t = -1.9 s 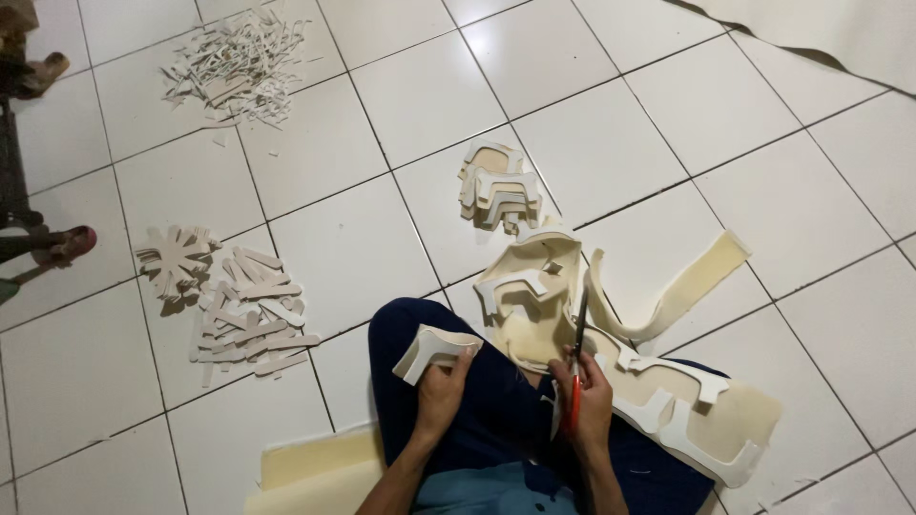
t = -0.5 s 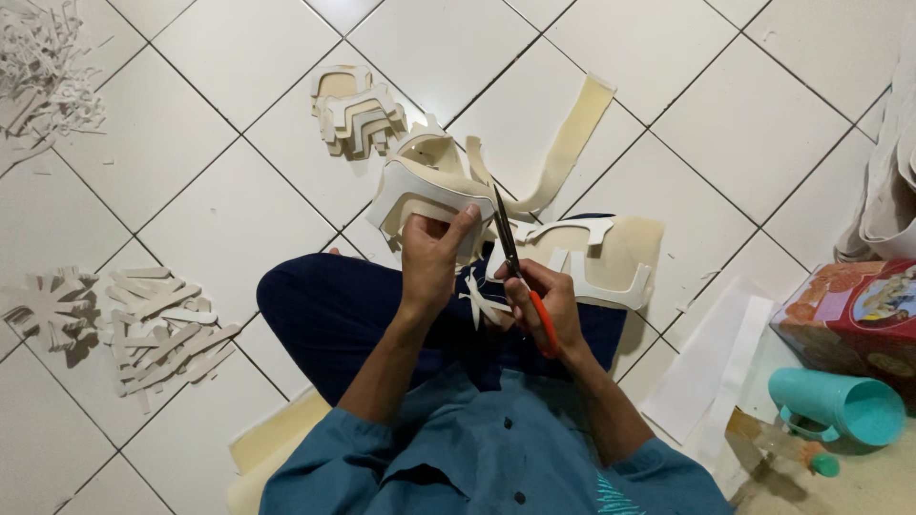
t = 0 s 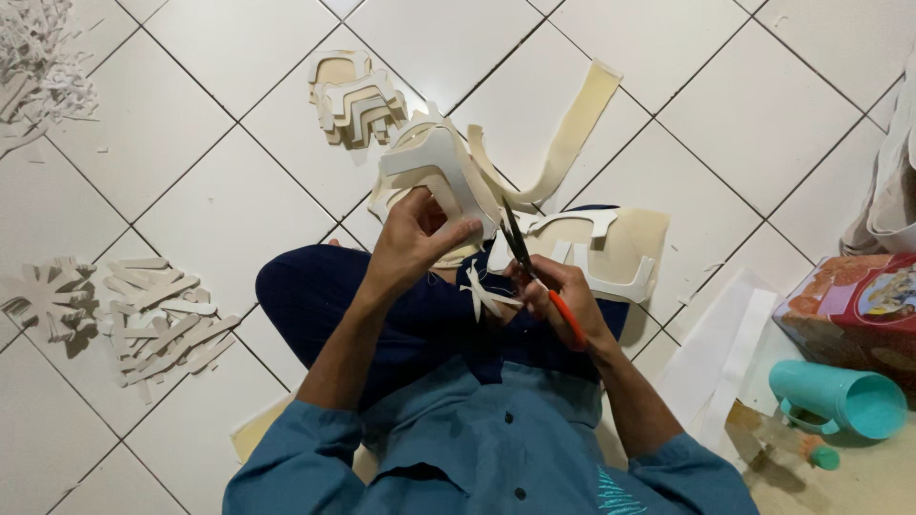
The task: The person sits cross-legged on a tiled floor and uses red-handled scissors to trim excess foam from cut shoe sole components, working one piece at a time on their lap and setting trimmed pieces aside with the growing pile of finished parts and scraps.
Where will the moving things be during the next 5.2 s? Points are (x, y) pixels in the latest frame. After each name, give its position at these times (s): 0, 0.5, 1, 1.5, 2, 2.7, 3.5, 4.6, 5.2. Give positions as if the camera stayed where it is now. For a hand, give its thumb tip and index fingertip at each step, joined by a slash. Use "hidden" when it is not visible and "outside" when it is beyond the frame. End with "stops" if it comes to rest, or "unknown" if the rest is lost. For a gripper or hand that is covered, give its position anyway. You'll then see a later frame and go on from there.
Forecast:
red-handled scissors: (530, 272) (529, 273) (532, 268) (524, 272) (530, 268) (515, 239) (520, 229) (593, 307) (716, 314)
small white U-shaped sole piece on foam: (441, 179) (447, 192) (473, 222) (482, 248) (465, 256) (354, 88) stops
long foam strip with white sole pieces: (522, 229) (522, 229) (522, 229) (522, 229) (522, 229) (522, 229) (488, 213) (522, 185) (569, 210)
left hand: (475, 225)/(468, 198) (475, 210)/(475, 185) (498, 225)/(495, 220) (481, 218)/(479, 194) (476, 232)/(481, 198) (336, 114)/(316, 124) (473, 207)/(472, 206) (556, 194)/(566, 186) (578, 232)/(594, 225)
right hand: (530, 281)/(510, 279) (530, 283)/(516, 293) (525, 271)/(522, 295) (519, 276)/(504, 274) (532, 281)/(519, 288) (520, 235)/(504, 256) (524, 223)/(507, 235) (599, 309)/(567, 310) (738, 312)/(692, 309)

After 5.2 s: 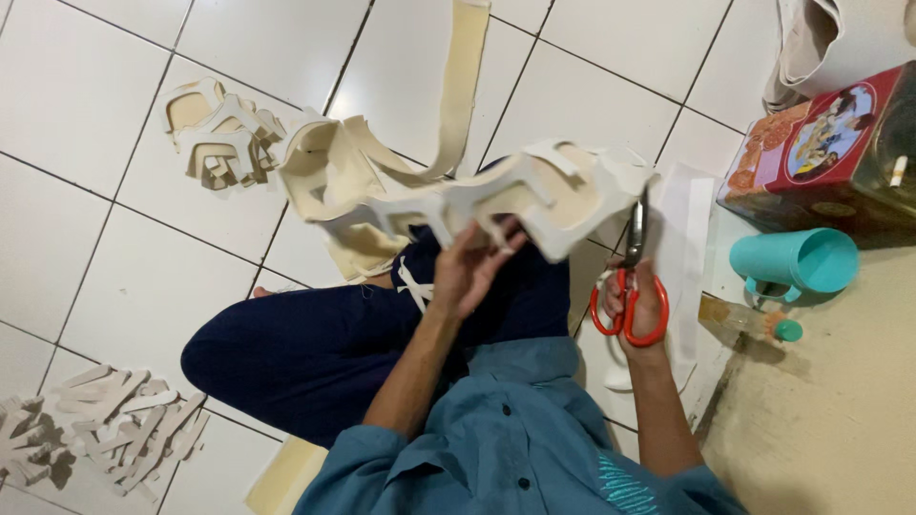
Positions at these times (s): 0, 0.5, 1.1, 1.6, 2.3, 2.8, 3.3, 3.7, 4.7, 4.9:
red-handled scissors: (631, 265) (643, 256) (619, 194) (730, 175) (650, 251) (733, 166) (451, 323) (406, 302) (378, 292) (377, 295)
white U-shaped sole piece on wide foam backing: hidden hidden hidden hidden hidden (370, 215) (349, 260) (320, 275) (299, 284) (299, 284)
long foam strip with white sole pieces: (465, 197) (490, 194) (440, 191) (488, 228) (514, 240) (556, 173) (503, 173) (476, 174) (439, 177) (437, 175)
left hand: (468, 229)/(486, 213) (389, 226)/(401, 226) (298, 191)/(321, 167) (503, 218)/(538, 204) (383, 216)/(436, 176) (400, 204)/(405, 191) (374, 241)/(379, 227) (346, 249)/(355, 241) (328, 262)/(332, 260) (329, 265)/(330, 261)
right hand: (649, 258)/(609, 264) (622, 251)/(624, 254) (592, 194)/(601, 187) (712, 170)/(731, 160) (618, 274)/(635, 249) (693, 182)/(735, 164) (446, 326)/(439, 333) (395, 307)/(403, 319) (367, 299)/(377, 314) (367, 303)/(382, 323)

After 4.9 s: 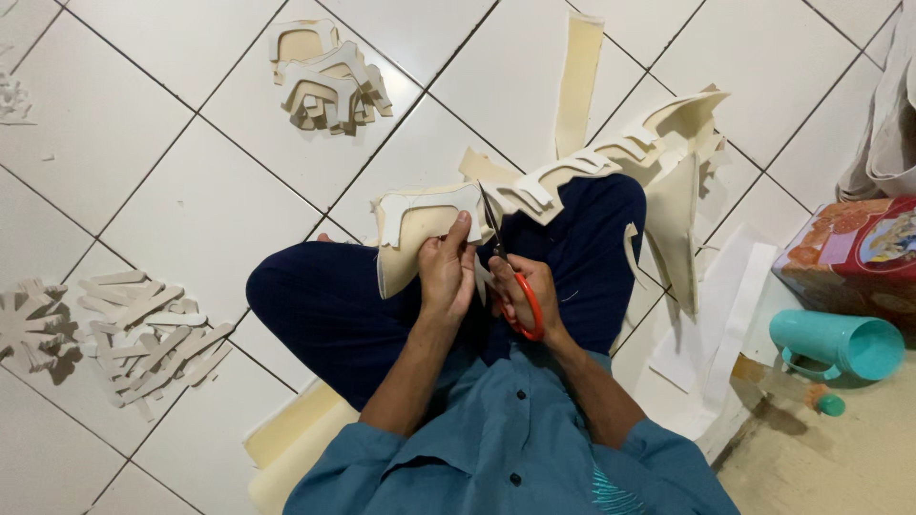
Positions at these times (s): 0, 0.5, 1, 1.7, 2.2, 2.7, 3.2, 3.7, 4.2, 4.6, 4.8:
red-handled scissors: (502, 257) (510, 269) (495, 247) (486, 261) (501, 260) (512, 274) (521, 267) (522, 275) (529, 269) (535, 278) (534, 277)
white U-shaped sole piece on wide foam backing: (425, 229) (377, 206) (399, 204) (348, 211) (375, 206) (399, 206) (430, 225) (430, 230) (446, 246) (430, 255) (435, 260)
left hand: (461, 218)/(460, 215) (410, 199)/(411, 185) (437, 230)/(432, 206) (404, 224)/(393, 201) (431, 222)/(421, 202) (456, 244)/(451, 216) (473, 243)/(474, 230) (441, 214)/(437, 199) (463, 227)/(469, 210) (453, 244)/(447, 221) (463, 250)/(457, 217)
right hand: (495, 262)/(495, 288) (511, 275)/(494, 284) (513, 245)/(479, 268) (490, 273)/(464, 272) (507, 271)/(484, 283) (517, 290)/(493, 287) (519, 280)/(510, 294) (522, 289)/(510, 298) (529, 280)/(511, 294) (538, 296)/(515, 280) (538, 301)/(517, 287)

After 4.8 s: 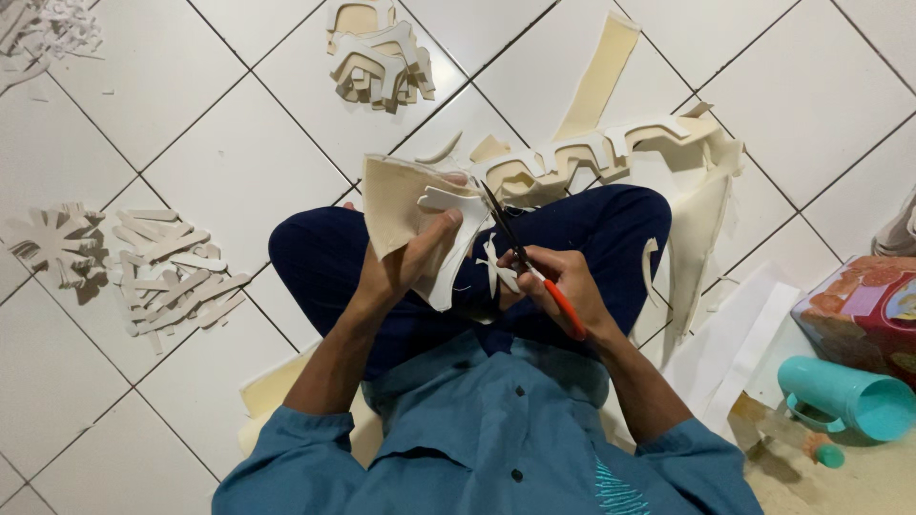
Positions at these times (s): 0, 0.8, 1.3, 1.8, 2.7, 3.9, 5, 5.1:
red-handled scissors: (522, 257) (541, 245) (538, 253) (530, 267) (549, 210) (521, 274) (545, 247) (563, 235)
white U-shaped sole piece on wide foam backing: (426, 222) (425, 225) (420, 228) (426, 228) (485, 170) (470, 206) (480, 197) (505, 210)
left hand: (455, 217)/(456, 185) (451, 210)/(438, 175) (446, 222)/(444, 202) (450, 227)/(450, 202) (469, 243)/(451, 238) (449, 235)/(453, 196) (488, 222)/(487, 195) (497, 229)/(492, 202)
right hand: (519, 278)/(505, 267) (506, 261)/(542, 233) (512, 283)/(536, 239) (522, 284)/(527, 286) (508, 219)/(526, 209) (525, 285)/(511, 284) (541, 262)/(519, 259) (536, 252)/(531, 238)

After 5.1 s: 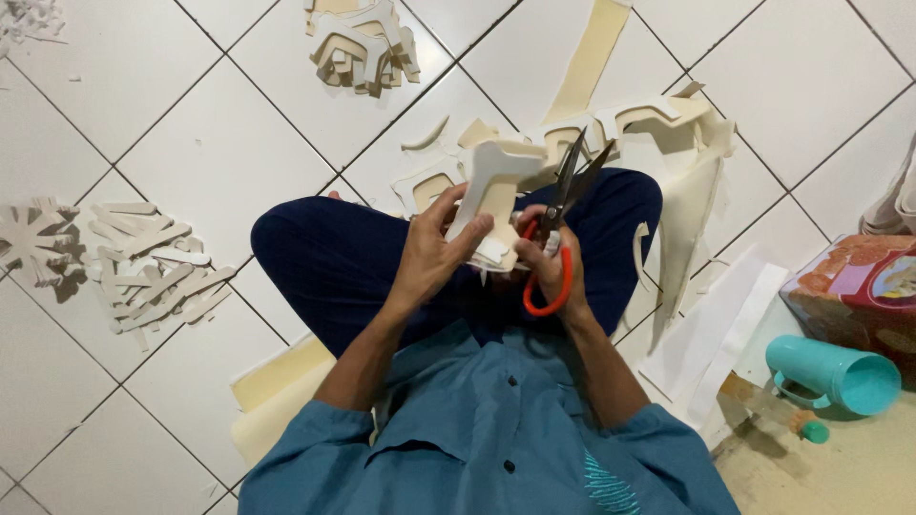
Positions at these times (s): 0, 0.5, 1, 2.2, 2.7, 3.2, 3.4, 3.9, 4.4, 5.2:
red-handled scissors: (554, 222) (586, 164) (431, 151) (414, 177) (499, 179) (513, 178) (512, 176) (510, 186) (511, 190) (508, 178)
white U-shaped sole piece on wide foam backing: (494, 197) (545, 154) (409, 74) (406, 70) (364, 60) (358, 57) (362, 56) (378, 65) (386, 72) (273, 84)
left hand: (485, 217)/(480, 189) (406, 200)/(383, 152) (330, 63)/(340, 71) (290, 69)/(294, 56) (330, 43)/(326, 39) (333, 39)/(290, 22) (344, 46)/(296, 26) (347, 70)/(330, 67) (362, 79)/(331, 42) (294, 39)/(219, 1)
right hand: (526, 240)/(521, 225) (539, 171)/(556, 157) (407, 150)/(416, 145) (413, 175)/(405, 190) (504, 171)/(484, 187) (516, 172)/(499, 189) (515, 173)/(498, 191) (509, 185)/(494, 201) (503, 189)/(495, 205) (502, 178)/(493, 193)

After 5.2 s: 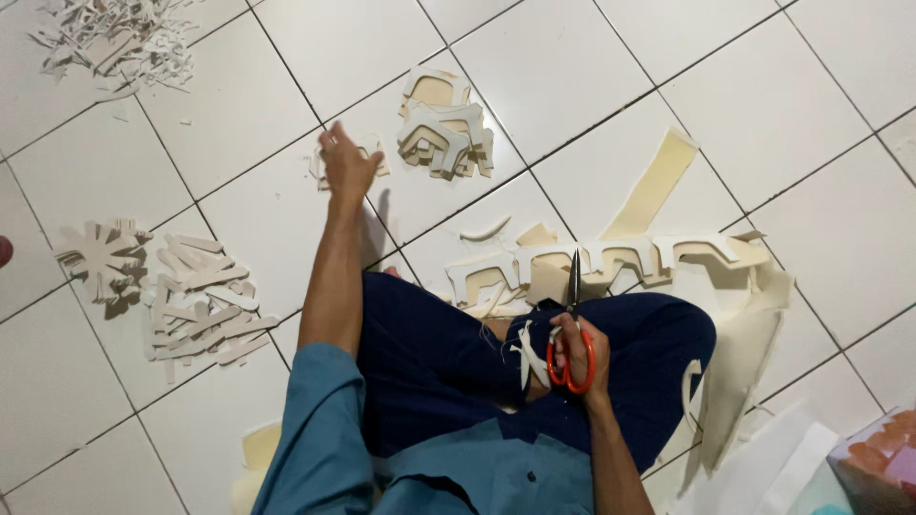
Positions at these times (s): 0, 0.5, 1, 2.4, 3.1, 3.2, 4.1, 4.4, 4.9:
red-handled scissors: (571, 318) (574, 285) (585, 330) (549, 380) (532, 361) (512, 364) (431, 378) stops
left hand: (388, 150)/(330, 111) (524, 117)/(486, 67) (531, 224)/(490, 180) (542, 383)/(533, 357) (515, 355)/(511, 337) (496, 365)/(490, 344) (398, 405)/(365, 382) (387, 359)/(349, 332) (382, 350)/(347, 326)
right hand: (565, 317)/(552, 327) (568, 283)/(554, 293) (581, 324)/(564, 335) (539, 381)/(534, 389) (531, 358)/(522, 371) (512, 362)/(512, 382) (423, 387)/(418, 389) (421, 387)/(416, 390) (428, 384)/(420, 388)

